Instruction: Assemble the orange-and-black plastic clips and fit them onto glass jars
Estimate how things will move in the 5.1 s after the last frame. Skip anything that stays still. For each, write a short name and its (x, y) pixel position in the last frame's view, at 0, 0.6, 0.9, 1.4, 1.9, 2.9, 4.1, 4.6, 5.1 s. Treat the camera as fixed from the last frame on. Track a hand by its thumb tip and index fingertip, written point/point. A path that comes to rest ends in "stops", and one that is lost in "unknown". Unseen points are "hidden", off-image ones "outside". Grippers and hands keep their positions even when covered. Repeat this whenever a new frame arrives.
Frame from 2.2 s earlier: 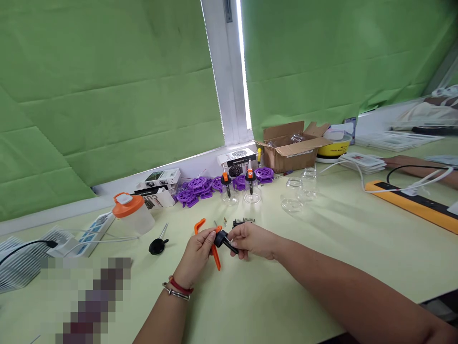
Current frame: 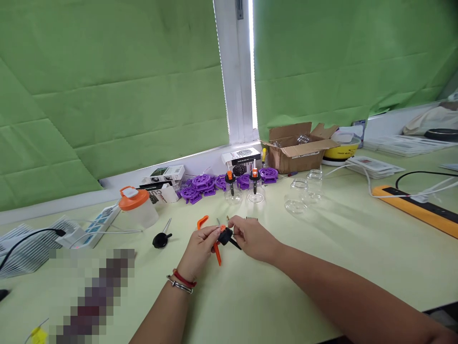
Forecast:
black pump cap with metal spout: (225, 236) (231, 256) (232, 275) (218, 274) (212, 236) (241, 221) (204, 248) (172, 231) (148, 230)
orange plastic lever: (218, 252) (214, 277) (209, 288) (193, 285) (199, 257) (198, 231) (184, 226) stops
orange plastic lever: (200, 223) (200, 223) (200, 223) (200, 223) (200, 223) (200, 223) (200, 223) (200, 223) (195, 213)
thin metal pin: (233, 239) (236, 243) (235, 242) hidden hidden (220, 226) stops
left hand: (222, 229)/(228, 234) (234, 257)/(239, 261) (233, 270)/(240, 279) (217, 273)/(228, 277) (211, 237)/(219, 237) (194, 223)/(195, 228) (202, 233)/(202, 237) (184, 232)/(180, 227) (158, 227)/(155, 226)
right hand: (239, 238)/(231, 231) (241, 259)/(224, 240) (230, 237)/(232, 230) (220, 235)/(219, 240) (219, 226)/(214, 229) (237, 218)/(241, 215) (226, 260)/(213, 253) (226, 246)/(217, 241) (203, 217)/(196, 212)

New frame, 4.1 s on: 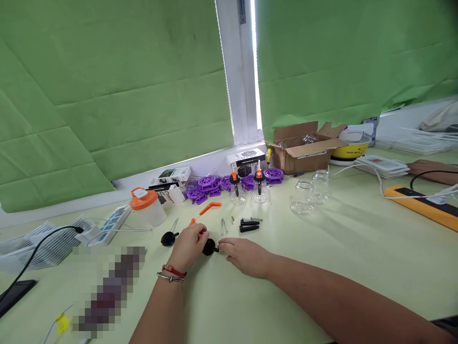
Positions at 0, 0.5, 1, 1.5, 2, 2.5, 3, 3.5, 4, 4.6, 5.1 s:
black pump cap with metal spout: (209, 247) (179, 230) (157, 228) (166, 227) (171, 224) (167, 227) stops
orange plastic lever: (210, 206) (210, 206) (199, 213) (192, 230) (207, 221) stops
clear glass jar: (260, 196) (260, 196) (260, 196) (260, 196) (259, 194) (250, 194) (223, 286) (213, 277) (213, 275) (208, 268) (214, 255)
black pump cap with metal spout: (259, 178) (259, 178) (259, 178) (259, 178) (258, 175) (248, 189) (212, 241) (200, 235) (202, 234) (195, 231) (191, 230)
orange plastic lever: (259, 174) (259, 174) (259, 174) (259, 174) (259, 172) (243, 185) (215, 231) (210, 225) (212, 227) (206, 224) (200, 219)
black plastic pump tube: (259, 188) (259, 188) (259, 188) (259, 188) (248, 212) (235, 238) (220, 270) (211, 264) (211, 264) (208, 257) (211, 248)
left hand: (207, 232)/(208, 237) (190, 231)/(186, 226) (166, 226)/(163, 225) (170, 222)/(168, 223) (177, 218)/(170, 215) (201, 219)/(196, 202) (216, 235)/(220, 226) (201, 226)/(210, 224) (203, 226)/(212, 225) (195, 223)/(205, 223) (191, 223)/(198, 224)
right hand: (230, 259)/(218, 251) (231, 246)/(222, 240) (209, 217)/(202, 212) (204, 234)/(198, 236) (252, 181)/(258, 164) (239, 203)/(246, 173) (235, 202)/(241, 218) (226, 210)/(232, 211) (228, 212)/(234, 215) (236, 213)/(236, 213) (236, 215)/(234, 215)

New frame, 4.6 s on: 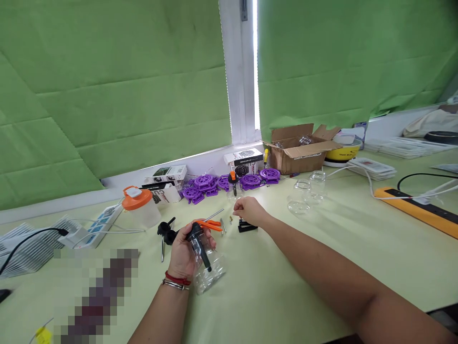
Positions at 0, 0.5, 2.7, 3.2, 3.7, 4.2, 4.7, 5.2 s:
clear glass jar: (209, 271) (215, 257) (266, 193) (270, 195) stops
black pump cap with metal spout: (195, 232) (190, 232) hidden (202, 238) (212, 227) (221, 227) (217, 231) (218, 233)
orange plastic lever: (206, 225) (200, 220) hidden (203, 217) (207, 226) (219, 221) hidden hidden
black plastic pump tube: (205, 258) (208, 249) hidden (224, 229) (230, 236) (234, 251) (227, 247) (227, 247)
right hand: (235, 213)/(235, 213) (235, 215)/(232, 215) (263, 202)/(273, 190) (259, 207)/(271, 184) (232, 231)/(235, 243) (231, 239)/(235, 253) (233, 243)/(225, 243) (238, 247)/(225, 242)

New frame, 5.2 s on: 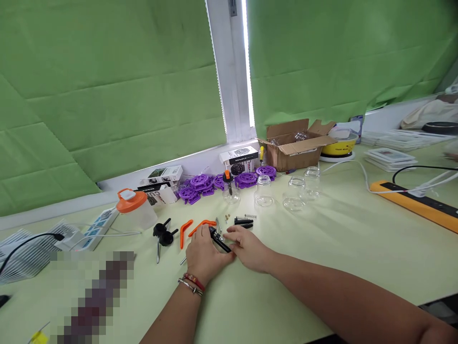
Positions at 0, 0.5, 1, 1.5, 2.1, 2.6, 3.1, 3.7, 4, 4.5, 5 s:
black pump cap with metal spout: (213, 233) (212, 232) (212, 233) (213, 233) (212, 232) (213, 232) (213, 233) (210, 231) (209, 234) (206, 235) (206, 241)
black plastic pump tube: (224, 247) (224, 246) (224, 246) (224, 247) (224, 246) (223, 246) (223, 246) (225, 244) (223, 250) (223, 252) (248, 242)
left hand: (229, 248)/(214, 231) (229, 248)/(214, 233) (231, 248)/(215, 234) (231, 248)/(215, 234) (232, 248)/(215, 233) (232, 248)/(215, 234) (229, 248)/(214, 233) (234, 248)/(210, 224) (235, 257)/(210, 229) (230, 256)/(207, 231) (221, 248)/(207, 240)
right hand: (232, 247)/(219, 242) (231, 247)/(219, 241) (232, 246)/(219, 243) (232, 245)/(218, 242) (233, 243)/(219, 239) (234, 243)/(220, 240) (225, 239)/(228, 250) (229, 235)/(227, 240) (234, 236)/(231, 235) (226, 239)/(228, 242) (249, 244)/(245, 244)

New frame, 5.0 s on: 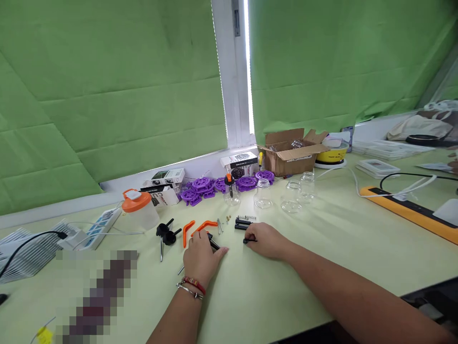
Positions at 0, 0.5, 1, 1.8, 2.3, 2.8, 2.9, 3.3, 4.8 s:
black plastic pump tube: (249, 240) (248, 231) (253, 230) (247, 228) (247, 228) (244, 229) (244, 229) (242, 222) (242, 222)
left hand: (223, 246)/(210, 239) (234, 244)/(226, 230) (236, 241)/(238, 246) (229, 241)/(230, 248) (231, 240)/(235, 240) (229, 236)/(236, 228) stops
right hand: (250, 243)/(246, 243) (246, 234)/(243, 236) (250, 231)/(249, 235) (245, 232)/(244, 235) (239, 233)/(238, 238) (239, 234)/(235, 238) (238, 235)/(235, 239) (248, 211)/(247, 210) (242, 216)/(241, 217)

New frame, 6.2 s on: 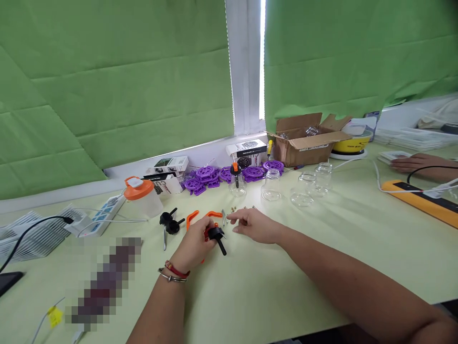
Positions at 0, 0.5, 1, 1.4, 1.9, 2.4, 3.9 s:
black pump cap with metal spout: (215, 233) (226, 241) (225, 239) (220, 232) (216, 227) (201, 223) (222, 199)
orange plastic lever: (204, 258) (210, 263) (209, 256) (209, 250) (206, 245) (199, 236) (205, 230)
left hand: (215, 239)/(214, 233) (227, 250)/(225, 237) (225, 244)/(225, 233) (217, 236)/(223, 227) (213, 229)/(216, 217) (208, 223)/(205, 221) (207, 224)/(207, 216)
right hand: (235, 229)/(226, 219) (233, 256)/(227, 243) (237, 240)/(229, 237) (233, 230)/(228, 233) (236, 231)/(237, 230) (233, 220)/(233, 223) (230, 205)/(231, 205)

